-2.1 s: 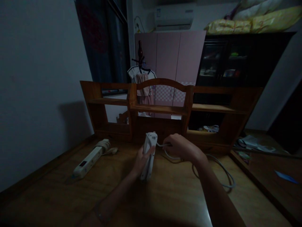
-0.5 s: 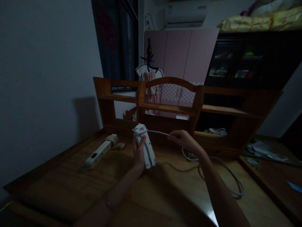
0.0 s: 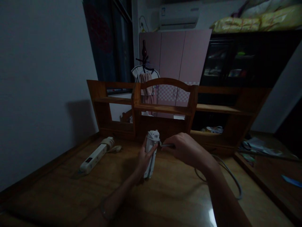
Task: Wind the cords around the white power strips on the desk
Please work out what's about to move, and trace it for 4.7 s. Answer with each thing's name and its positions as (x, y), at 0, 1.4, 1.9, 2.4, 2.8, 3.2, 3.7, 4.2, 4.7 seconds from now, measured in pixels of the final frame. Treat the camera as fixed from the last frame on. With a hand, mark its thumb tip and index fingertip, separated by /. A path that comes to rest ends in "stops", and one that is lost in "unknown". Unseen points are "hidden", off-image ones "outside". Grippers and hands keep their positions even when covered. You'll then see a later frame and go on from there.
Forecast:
white power strip with grey cord: (151, 154) (154, 158) (151, 156) (162, 179) (168, 176) (163, 167) (156, 159) (148, 155) (161, 182)
left hand: (156, 145)/(151, 136) (153, 147)/(154, 144) unknown
right hand: (165, 148)/(166, 151) (171, 143)/(170, 146) (172, 145)/(172, 148) (163, 156)/(163, 158) (164, 151)/(166, 150) (168, 147)/(169, 151) (167, 147)/(167, 150) (171, 144)/(170, 145) (163, 153)/(160, 156)

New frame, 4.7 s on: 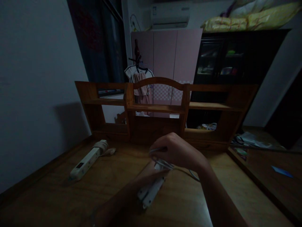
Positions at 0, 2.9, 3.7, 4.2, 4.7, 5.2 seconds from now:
white power strip with grey cord: (153, 183) (154, 186) (155, 167) (151, 162) stops
left hand: (169, 169)/(168, 161) (169, 174)/(167, 173) (161, 161)/(162, 163) (158, 156)/(157, 156) stops
right hand: (154, 154)/(151, 156) (155, 161)/(157, 162) (162, 148)/(162, 152) (164, 150)/(161, 153) (164, 151)/(163, 152) (164, 154)/(163, 155)

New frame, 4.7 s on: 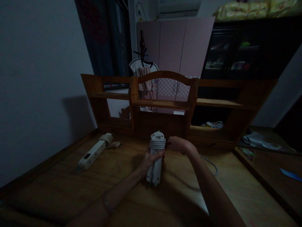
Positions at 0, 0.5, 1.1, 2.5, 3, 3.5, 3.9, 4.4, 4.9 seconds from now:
white power strip with grey cord: (156, 158) (156, 158) (153, 156) (151, 154) (153, 151) (152, 151) (153, 151) (162, 155) (166, 155)
left hand: (164, 152)/(162, 151) (162, 152)/(162, 152) (155, 148)/(159, 150) unknown
right hand: (168, 147)/(167, 148) (168, 150)/(168, 151) (164, 145)/(160, 138) (160, 147)/(163, 146) (162, 142)/(166, 145) (160, 142)/(165, 145) (161, 142)/(169, 147) (167, 147)/(174, 149) (169, 149)/(176, 152)

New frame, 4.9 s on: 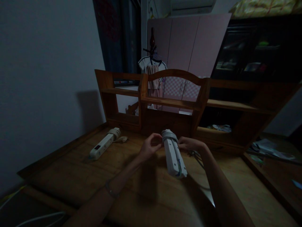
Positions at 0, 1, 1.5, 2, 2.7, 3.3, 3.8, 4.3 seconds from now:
white power strip with grey cord: (173, 153) (171, 155) (160, 150) (160, 144) (157, 140) (158, 144) (174, 157) (176, 155)
right hand: (176, 147)/(183, 151) (174, 148)/(178, 152) (168, 141)/(174, 145) (170, 139)/(172, 144) (171, 136)/(170, 140) (175, 135)/(175, 138) (171, 140)/(171, 142) (178, 138)/(179, 140)

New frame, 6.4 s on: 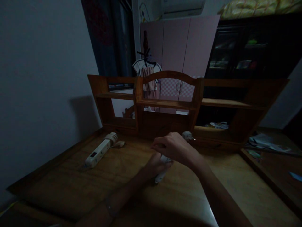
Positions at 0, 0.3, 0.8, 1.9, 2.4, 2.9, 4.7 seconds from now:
white power strip with grey cord: (163, 167) (174, 167) (186, 180) (162, 149) (158, 149) (158, 147) (155, 151)
right hand: (157, 146)/(156, 147) (157, 140)/(158, 141) (179, 165)/(171, 158) (171, 147)/(170, 148) (165, 143)/(171, 149) (165, 143)/(172, 147) (160, 143)/(159, 140)

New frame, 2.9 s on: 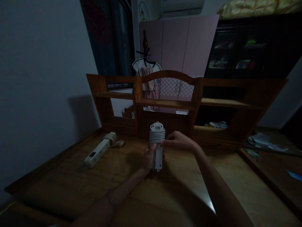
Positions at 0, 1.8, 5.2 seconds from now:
white power strip with grey cord: (157, 146) (154, 151) (242, 173)
right hand: (164, 143)/(171, 147) (159, 143)/(158, 139) (205, 168)/(198, 166)

